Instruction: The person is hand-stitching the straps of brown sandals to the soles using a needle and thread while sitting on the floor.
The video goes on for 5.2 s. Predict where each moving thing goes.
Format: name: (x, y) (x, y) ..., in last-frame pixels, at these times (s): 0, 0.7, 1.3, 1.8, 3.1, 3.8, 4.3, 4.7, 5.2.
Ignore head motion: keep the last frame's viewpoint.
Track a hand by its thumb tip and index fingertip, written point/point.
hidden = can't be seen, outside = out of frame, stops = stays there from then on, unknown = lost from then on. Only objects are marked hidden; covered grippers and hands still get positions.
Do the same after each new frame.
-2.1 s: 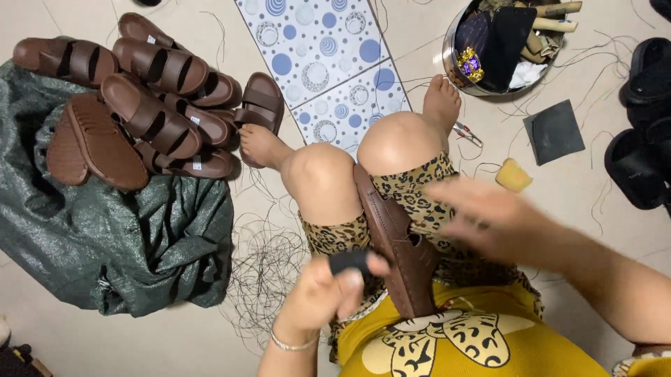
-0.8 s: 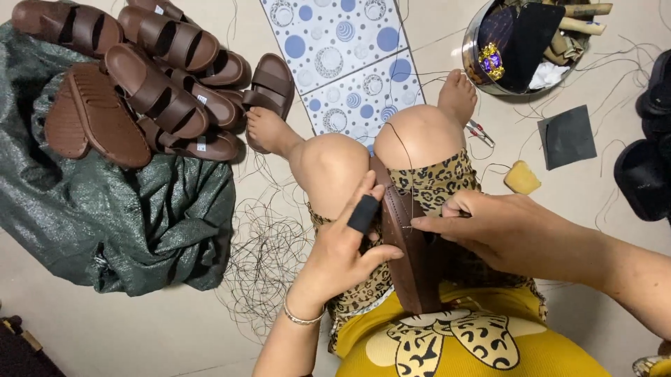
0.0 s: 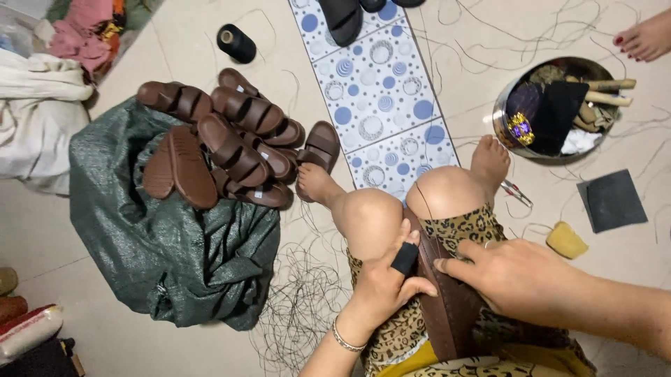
metal stitching awl: (461, 260) (450, 269) (506, 276) (530, 237) (476, 260) (453, 265) (458, 271) (537, 259) (513, 264)
dark stitching thread: (428, 207) (418, 265) (442, 255) (445, 265) (359, 234) (367, 234) (418, 273) (445, 263) (460, 273)
left hand: (438, 292)/(413, 232) (412, 279)/(417, 276) (362, 263)/(355, 249) (368, 264)/(369, 253) (426, 285)/(406, 236) (444, 291)/(415, 234) (420, 291)/(424, 277) (342, 272)/(333, 241) (341, 266)/(335, 249)
right hand: (476, 282)/(445, 265) (452, 277)/(447, 254) (484, 288)/(489, 301) (467, 243)/(447, 240) (485, 282)/(450, 264) (453, 278)/(467, 269) (460, 282)/(453, 255) (525, 273)/(500, 251) (481, 280)/(470, 276)

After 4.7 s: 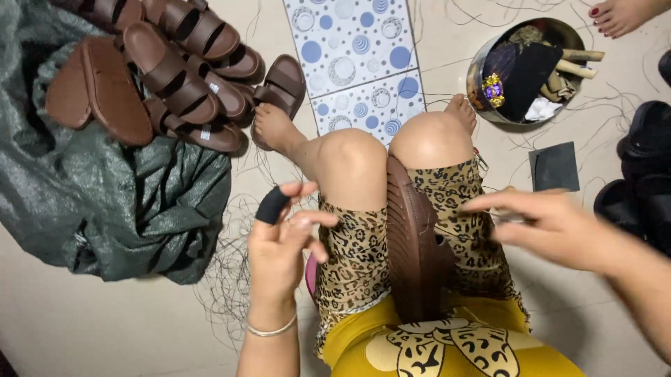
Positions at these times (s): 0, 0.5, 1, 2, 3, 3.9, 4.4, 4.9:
metal stitching awl: (508, 218) (494, 220) (480, 204) (519, 151) hidden (460, 227) hidden hidden
dark stitching thread: (421, 218) (436, 229) (423, 230) hidden hidden (426, 231) (432, 222) (431, 226)
left hand: (311, 222)/(302, 187) (308, 216)/(302, 197) (388, 242)/(383, 235) (319, 224)/(318, 225) (406, 238)/(403, 224) (384, 234)/(383, 222) (396, 238)/(397, 222) (399, 238)/(399, 221)
right hand: (496, 231)/(472, 209) (460, 235)/(448, 231) (443, 205)/(433, 205) (548, 156)/(553, 157) (420, 232)/(426, 217) (436, 240)/(426, 224) (463, 221)/(445, 202) (442, 211)/(433, 200)

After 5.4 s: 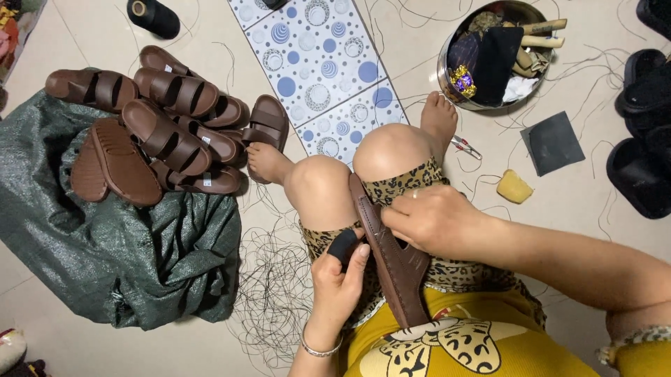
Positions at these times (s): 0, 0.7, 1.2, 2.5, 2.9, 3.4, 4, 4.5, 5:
brown two-strap sandal: (393, 253) (396, 249) (393, 243) (386, 240) (386, 236) (381, 234) (384, 229) (384, 228) (395, 234)
metal stitching awl: hidden (431, 222) hidden hidden hidden (420, 223) (402, 221) (401, 227) (502, 211)
dark stitching thread: hidden hidden hidden hidden hidden hidden hidden (354, 241) (341, 231)
left hand: (364, 247)/(363, 233) (375, 262)/(358, 282) (377, 261)/(351, 279) (400, 308)/(380, 266) (276, 259)/(262, 245) (374, 260)/(342, 192) (383, 252)/(347, 192) (356, 277)/(364, 263) (340, 248)/(330, 227)
right hand: (390, 212)/(400, 219) (418, 223)/(404, 186) (414, 230)/(401, 256) (416, 268)/(406, 231) (454, 222)/(432, 185) (427, 240)/(386, 230) (428, 236)/(397, 225) (406, 237)/(393, 215) (498, 226)/(466, 199)

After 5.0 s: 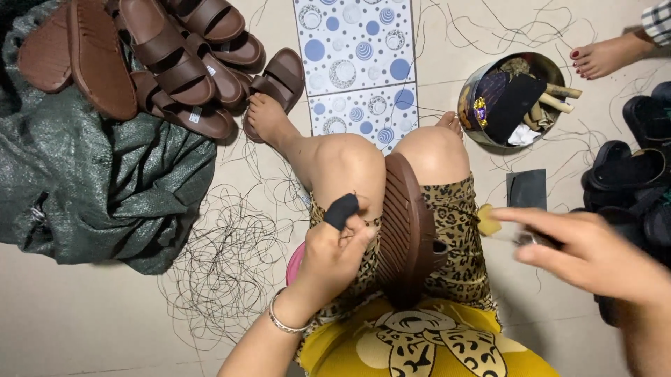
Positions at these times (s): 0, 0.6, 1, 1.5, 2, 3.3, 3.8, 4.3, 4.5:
brown two-strap sandal: (406, 230) (406, 230) (406, 230) (406, 230) (406, 230) (409, 238) (412, 237) (420, 229) (420, 223)
metal stitching awl: (526, 239) (450, 231) (501, 233) (511, 227) (521, 231) hidden (660, 178) hidden hidden
dark stitching thread: (367, 215) (424, 218) (427, 213) (443, 224) (451, 227) (427, 240) (423, 230) hidden hidden
left hand: (373, 231)/(368, 206) (342, 227)/(341, 217) (314, 213)/(306, 198) (363, 237)/(350, 223) (375, 242)/(364, 226) (399, 248)/(399, 232) (272, 212)/(272, 199) (410, 251)/(395, 228) (407, 247)/(369, 260)
right hand: (518, 251)/(493, 219) (462, 216)/(474, 218) (466, 227)/(470, 221) (470, 230)/(473, 233) (473, 235)/(475, 239) (448, 231)/(440, 222) (630, 163)/(637, 148) (464, 263)/(452, 261) (474, 248)/(429, 258)

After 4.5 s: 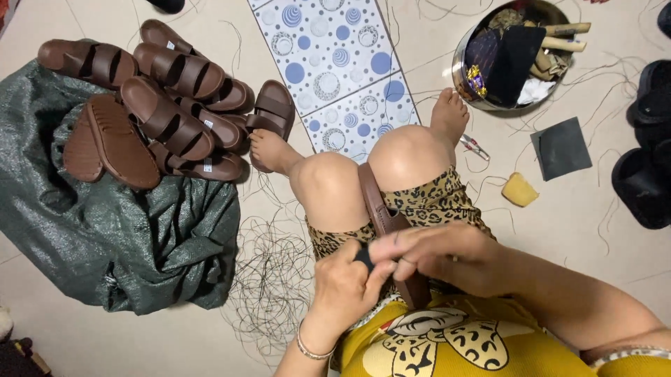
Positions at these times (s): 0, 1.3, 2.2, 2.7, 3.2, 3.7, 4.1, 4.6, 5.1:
metal stitching awl: hidden hidden (457, 223) (533, 179) (617, 130) (550, 163) (501, 188) (443, 216) hidden
dark stitching thread: hidden hidden hidden (346, 229) hidden hidden hidden (395, 221) hidden
left hand: (389, 262)/(359, 280) (396, 253)/(364, 193) (378, 249)/(377, 232) (335, 244)/(333, 229) (248, 233)/(248, 222) (384, 286)/(387, 276) (388, 277)/(367, 300) (329, 236)/(314, 205) (397, 246)/(369, 187)
right hand: (423, 267)/(394, 278) (451, 258)/(403, 225) (489, 238)/(435, 212) (443, 273)/(457, 279) (652, 127)/(586, 117) (431, 257)/(425, 244) (418, 206)/(435, 238) (467, 241)/(410, 216) (446, 237)/(404, 216)

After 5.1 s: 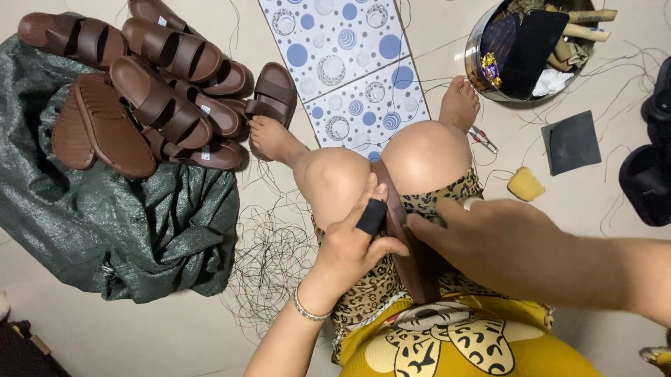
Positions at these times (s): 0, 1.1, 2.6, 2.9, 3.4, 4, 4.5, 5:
metal stitching awl: hidden (488, 219) (433, 231) (509, 200) (452, 225) (416, 228) (416, 230) (502, 227)
dark stitching thread: hidden (363, 230) (405, 231) (350, 226) (397, 223) (377, 234) (375, 227) (361, 234)
left hand: (409, 250)/(382, 189) (339, 242)/(330, 223) (393, 249)/(393, 223) (343, 234)/(323, 205) (274, 232)/(254, 223) (380, 254)/(359, 233) (371, 238)/(374, 225) (351, 242)/(340, 218)
right hand: (460, 241)/(418, 218) (476, 228)/(455, 202) (469, 214)/(435, 195) (530, 206)/(498, 182) (470, 237)/(418, 226) (416, 240)/(415, 218) (418, 241)/(409, 207) (485, 251)/(464, 233)

